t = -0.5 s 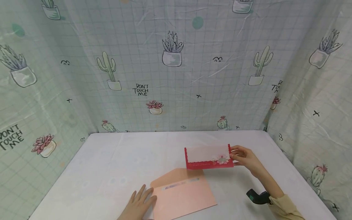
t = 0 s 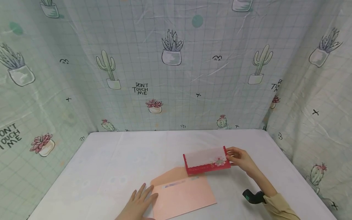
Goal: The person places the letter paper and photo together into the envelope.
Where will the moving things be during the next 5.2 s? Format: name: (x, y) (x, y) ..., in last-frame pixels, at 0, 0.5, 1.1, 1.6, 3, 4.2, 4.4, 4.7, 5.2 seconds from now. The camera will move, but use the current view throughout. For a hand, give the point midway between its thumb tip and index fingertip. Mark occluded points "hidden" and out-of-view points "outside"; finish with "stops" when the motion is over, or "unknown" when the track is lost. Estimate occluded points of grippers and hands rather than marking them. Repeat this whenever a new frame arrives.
red letter paper and photo bundle: (206, 161) (211, 161) (213, 159) (212, 158) (200, 167) (188, 174) (187, 175) (184, 176) (181, 178)
right hand: (225, 154) (228, 151) (230, 149) (228, 148) (214, 157) (202, 162) (200, 163) (198, 164) (193, 164)

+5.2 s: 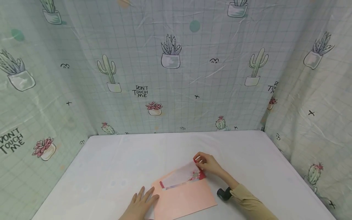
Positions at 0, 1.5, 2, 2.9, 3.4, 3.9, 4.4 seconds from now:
red letter paper and photo bundle: (182, 177) (179, 187) (180, 188) (181, 192) (181, 194) (182, 194) hidden
right hand: (194, 163) (190, 174) (191, 176) (187, 183) (178, 186) (177, 190) unknown

